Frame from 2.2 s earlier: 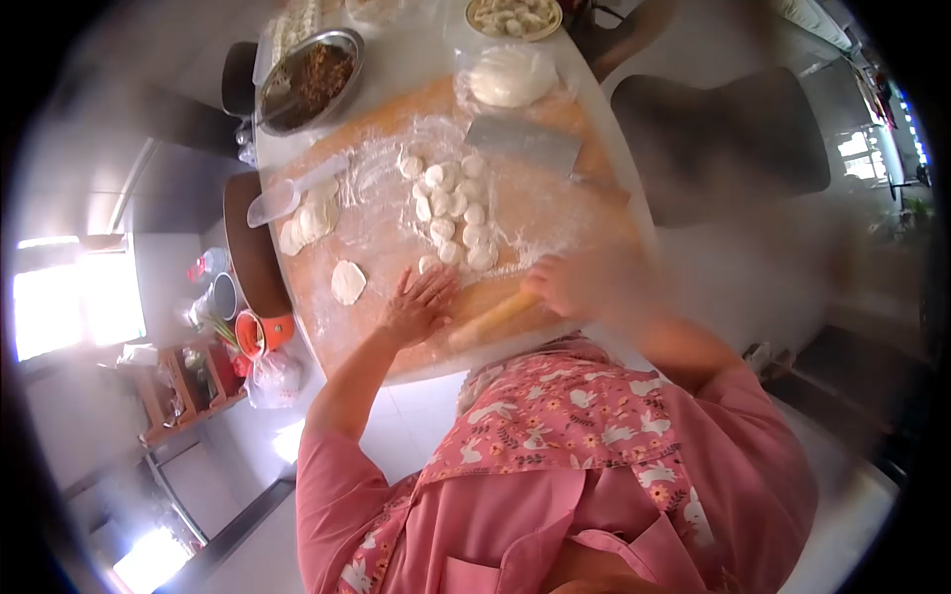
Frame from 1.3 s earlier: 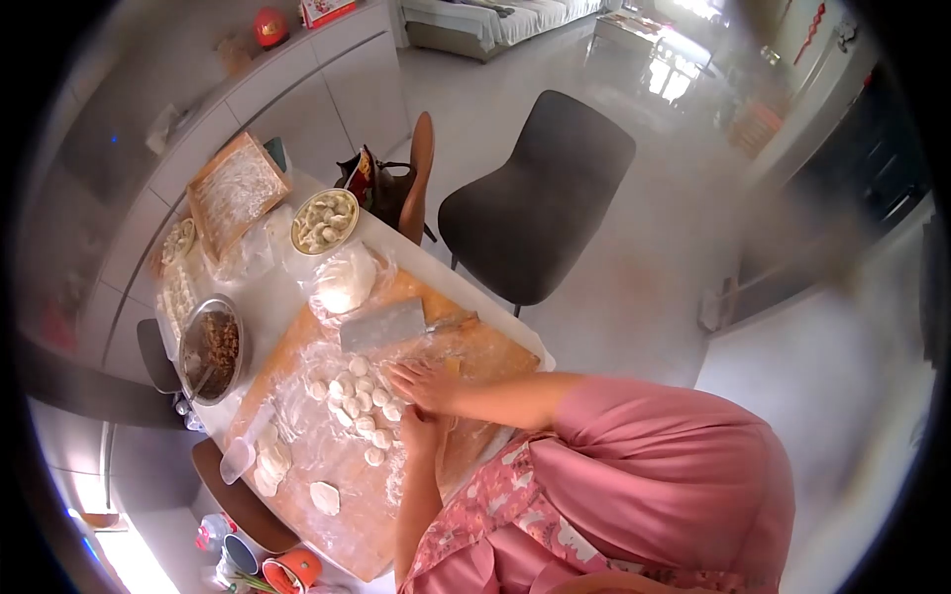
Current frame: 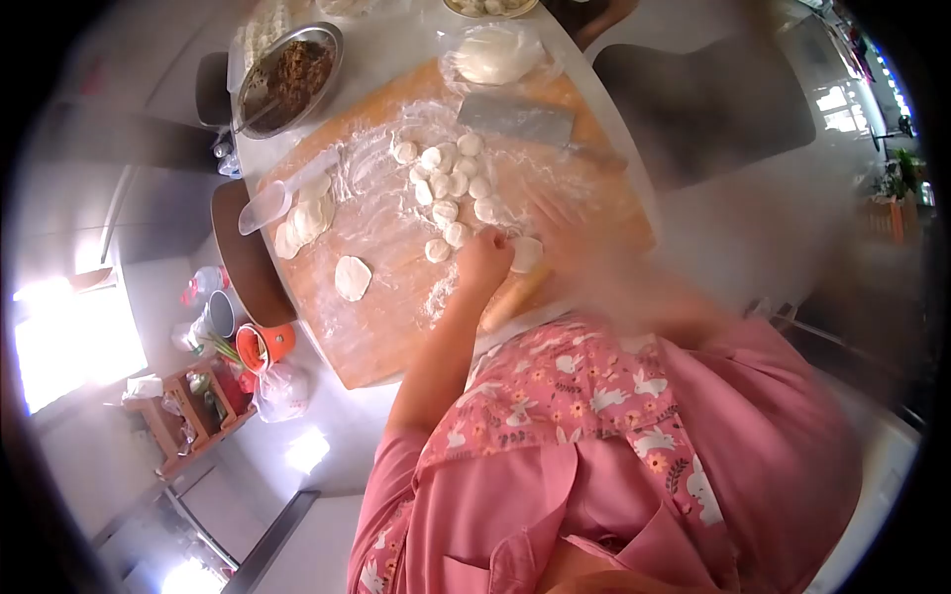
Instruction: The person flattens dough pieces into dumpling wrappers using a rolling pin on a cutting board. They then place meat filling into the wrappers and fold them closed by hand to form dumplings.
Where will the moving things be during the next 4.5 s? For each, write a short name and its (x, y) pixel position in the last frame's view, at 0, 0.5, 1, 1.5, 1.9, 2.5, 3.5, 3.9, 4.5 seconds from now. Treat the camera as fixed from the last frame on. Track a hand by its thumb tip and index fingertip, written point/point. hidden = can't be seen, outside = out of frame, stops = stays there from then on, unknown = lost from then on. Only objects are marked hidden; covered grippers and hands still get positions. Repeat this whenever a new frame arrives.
wooden rolling pin: (541, 275) (542, 262) (541, 237) (538, 249) (535, 282) (555, 239) (540, 287) (535, 286) (540, 250)
small white dough piece: (523, 254) (516, 252) (511, 247) (508, 247) (356, 279) (362, 285) stops
small white dough piece: (437, 249) (437, 249) (437, 249) (437, 249) (437, 249) (532, 235) (524, 255) (518, 257) (506, 250)
left hand: (506, 245)/(498, 245) (506, 253)/(502, 255) (495, 241)/(490, 240) (502, 242)/(495, 244) (358, 285)/(347, 276) (542, 243)/(530, 225) (510, 248)/(504, 251) (505, 258)/(502, 256) (496, 243)/(489, 241)
right hand: (546, 239)/(538, 207) (535, 239)/(528, 206) (506, 207)/(501, 173) (507, 212)/(508, 177) (544, 270)/(534, 240) (535, 210)/(523, 180) (550, 253)/(536, 220) (541, 249)/(530, 216) (526, 226)/(520, 193)

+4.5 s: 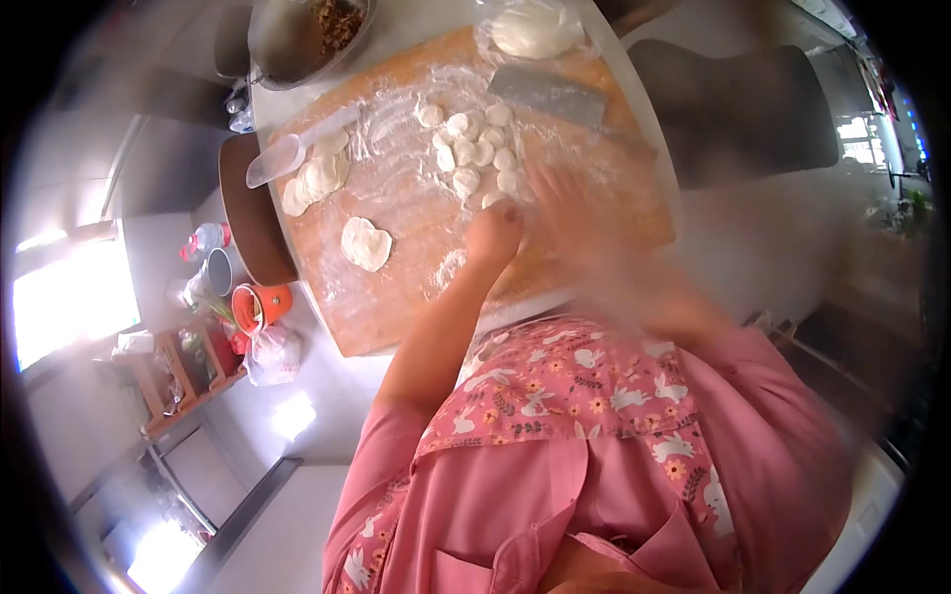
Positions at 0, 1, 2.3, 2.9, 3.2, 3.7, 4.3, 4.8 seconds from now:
wooden rolling pin: (562, 230) (565, 252) (572, 231) (551, 263) (553, 221) (543, 244) (572, 248) (584, 241)
small white dough piece: (526, 227) (377, 248) (377, 248) (377, 248) (377, 248) (377, 248) hidden hidden
small white dough piece: (493, 200) (549, 225) (540, 228) (526, 240) (519, 224) (512, 234) (375, 246) (375, 246)
small white dough piece: (508, 181) (508, 181) (508, 181) (508, 181) (508, 181) (508, 181) (546, 223) (554, 224)
left hand: (516, 218)/(508, 216) (552, 256)/(543, 223) (528, 226)/(525, 225) (508, 225)/(505, 221) (508, 221)/(504, 217) (498, 213)/(496, 213) (559, 247)/(556, 213) (550, 220)/(546, 214)
right hand: (550, 205)/(548, 169) (582, 218)/(577, 186) (553, 205)/(552, 168) (560, 230)/(554, 191) (532, 193)/(532, 157) (531, 219)/(530, 184) (595, 217)/(593, 185) (580, 210)/(573, 179)

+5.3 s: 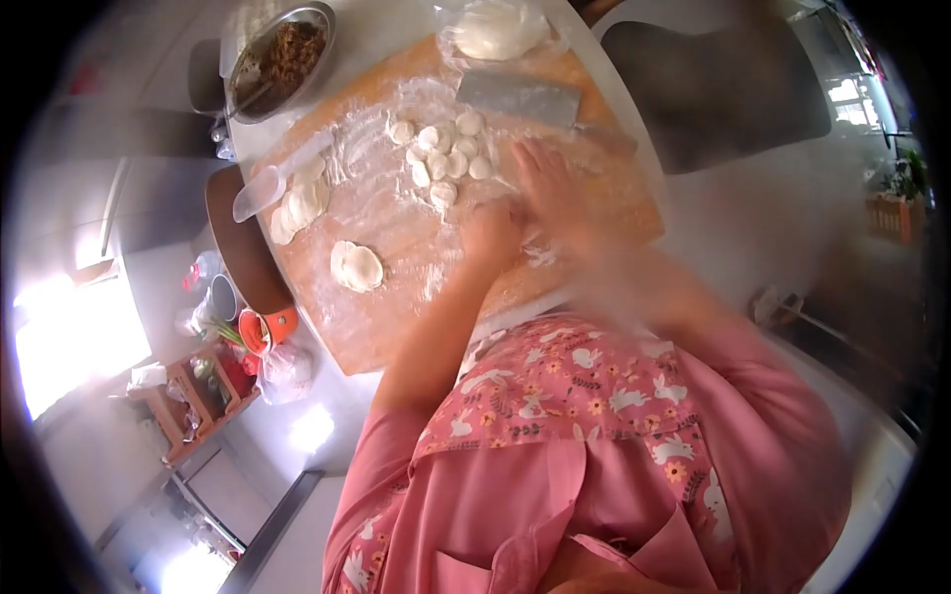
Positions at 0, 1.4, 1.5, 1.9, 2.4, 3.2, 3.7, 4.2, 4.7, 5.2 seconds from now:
wooden rolling pin: (559, 215) (530, 257) (534, 224) (535, 267) (571, 230) (571, 214) (559, 247) (545, 262) (546, 215) (545, 262)
small white dough piece: (525, 223) (501, 233) (495, 219) (364, 257) (357, 266) (357, 266) (357, 266) (357, 266) (357, 266) hidden
small white dough piece: (443, 193) (443, 193) (443, 193) (443, 193) (551, 220) (540, 221) (533, 232) (525, 239) (515, 229) (381, 262)
left hand: (518, 214)/(513, 212) (481, 219)/(478, 218) (489, 215)/(485, 212) (371, 252)/(355, 243) (569, 247)/(561, 214) (533, 221)/(527, 222) (520, 220)/(515, 213) (509, 232)/(510, 231) (501, 218)/(503, 217) (463, 205)/(439, 171)
right hand: (527, 189)/(522, 148) (538, 239)/(526, 200) (508, 202)/(502, 164) (546, 262)/(534, 234) (570, 201)/(556, 167) (546, 197)/(539, 164) (558, 220)/(547, 187) (548, 228)/(538, 191) (506, 192)/(502, 161) (562, 247)/(546, 218)

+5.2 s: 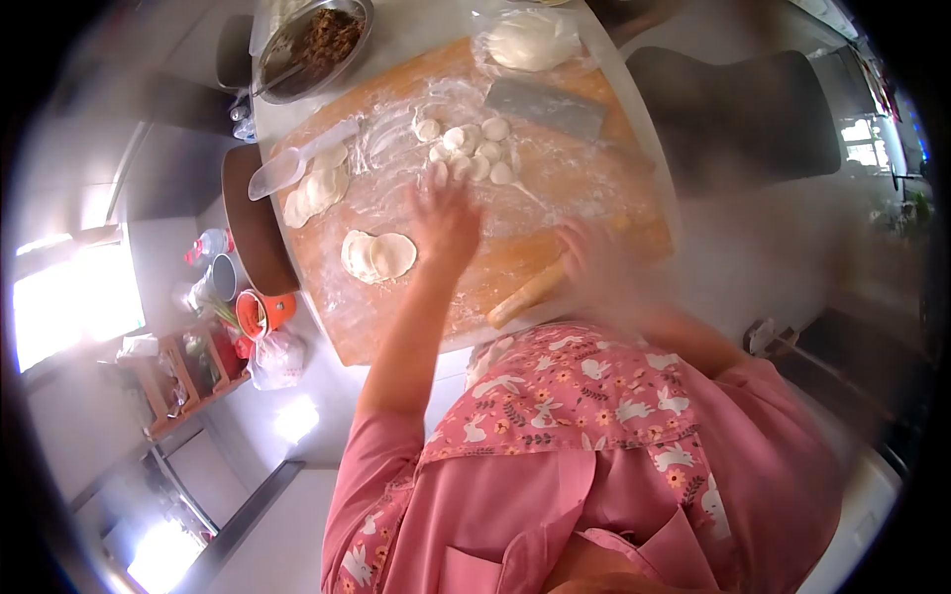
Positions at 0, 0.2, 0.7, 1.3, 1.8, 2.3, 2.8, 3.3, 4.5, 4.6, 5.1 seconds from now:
wooden rolling pin: (557, 272) (572, 261) (578, 256) (583, 227) (562, 276) (567, 244) (551, 220) (542, 261) (576, 269) (605, 259) (552, 259)
small white dough piece: (502, 174) (527, 217) (562, 231) (553, 228) (549, 255) (534, 240) (521, 236) (512, 248) (370, 260) stops
left hand: (483, 207)/(462, 172) (560, 237)/(543, 203) (559, 230)/(555, 229) (557, 232)/(550, 226) (539, 247)/(532, 243) (527, 238)/(522, 235) (512, 231)/(507, 228) (499, 231)/(495, 231) (549, 274)/(536, 237) (610, 276)/(602, 232) (502, 188)/(492, 146)
right hand: (575, 258)/(562, 228) (594, 230)/(582, 199) (581, 223)/(572, 193) (560, 208)/(559, 166) (582, 247)/(574, 214) (548, 216)/(542, 184) (519, 190)/(521, 158) (530, 224)/(530, 191) (593, 244)/(595, 215) (605, 220)/(615, 192) (579, 259)/(569, 235)

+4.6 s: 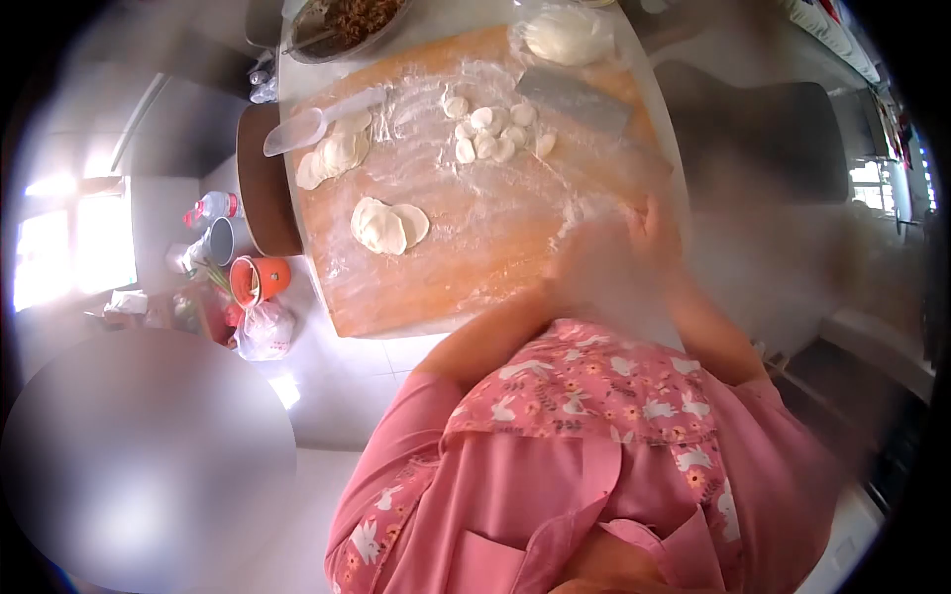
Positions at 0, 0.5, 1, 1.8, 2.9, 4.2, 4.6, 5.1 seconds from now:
wooden rolling pin: (618, 252) (566, 246) (589, 227) (582, 212) (563, 213) (559, 262) (578, 233) (581, 223)
small white dough piece: hidden hidden (556, 217) (546, 217) (532, 225) (408, 224) stops
small white dough piece: hidden hidden (507, 162) (507, 162) (507, 162) (507, 162) (546, 227) (547, 220)
left hand: (621, 270)/(618, 227) (524, 172)/(519, 130) (558, 233)/(559, 205) (542, 220)/(538, 218) (517, 215)/(514, 216) (498, 202)/(485, 170) (552, 246)/(559, 227) (540, 221)/(540, 215)
right hand: (622, 215)/(634, 189) (593, 250)/(586, 225) (570, 186)/(563, 156) (548, 186)/(551, 151) (531, 183)/(528, 146) (576, 252)/(573, 232) (576, 194)/(569, 170) (572, 193)/(564, 162)

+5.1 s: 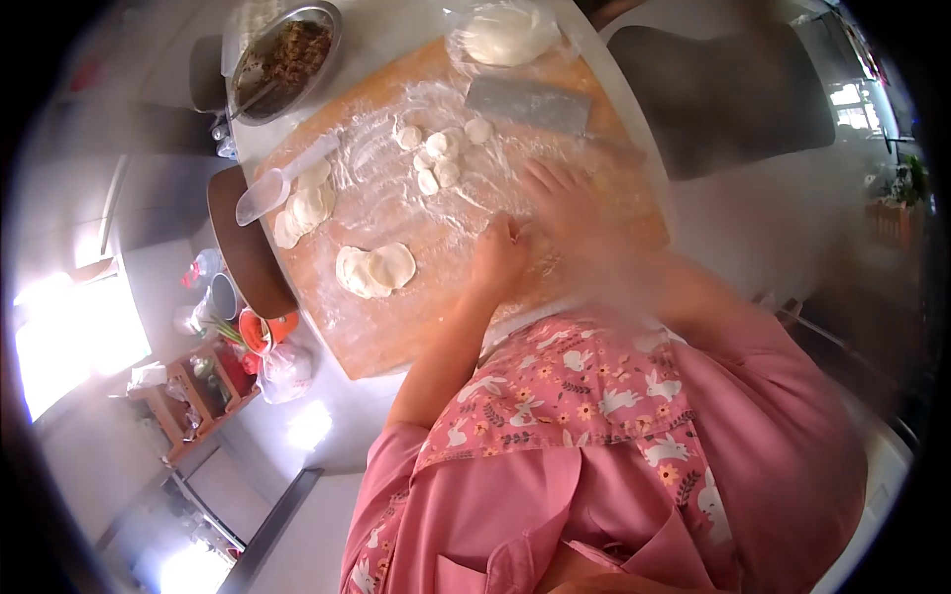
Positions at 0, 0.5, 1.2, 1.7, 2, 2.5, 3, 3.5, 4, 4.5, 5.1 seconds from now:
wooden rolling pin: (557, 233) (556, 217) (544, 216) (532, 269) (531, 227) (522, 233) (532, 268) (544, 261) (540, 268) (540, 247) (529, 280)
small white dough piece: (525, 233) (521, 229) (513, 232) (512, 245) (502, 233) (490, 234) (378, 263) stops
small white dough piece: (428, 183) (428, 183) (428, 183) (428, 183) (428, 183) (428, 183) (428, 183) (482, 229) (530, 245) (516, 240) (510, 251)
left hand: (517, 236)/(516, 230) (512, 224)/(505, 222) (506, 226)/(499, 227) (490, 234)/(485, 234) (493, 229)/(485, 226) (480, 230)/(474, 227) (374, 262)/(355, 246) (496, 267)/(482, 231) (524, 236)/(516, 231) (506, 238)/(504, 238) (491, 247)/(491, 251)
right hand: (542, 204)/(528, 174) (522, 189)/(515, 156) (511, 196)/(502, 161) (539, 235)/(529, 205) (505, 202)/(499, 165) (497, 211)/(492, 174) (535, 265)/(527, 235) (562, 246)/(550, 214) (553, 232)/(538, 200) (521, 213)/(509, 181) (538, 245)/(526, 213)

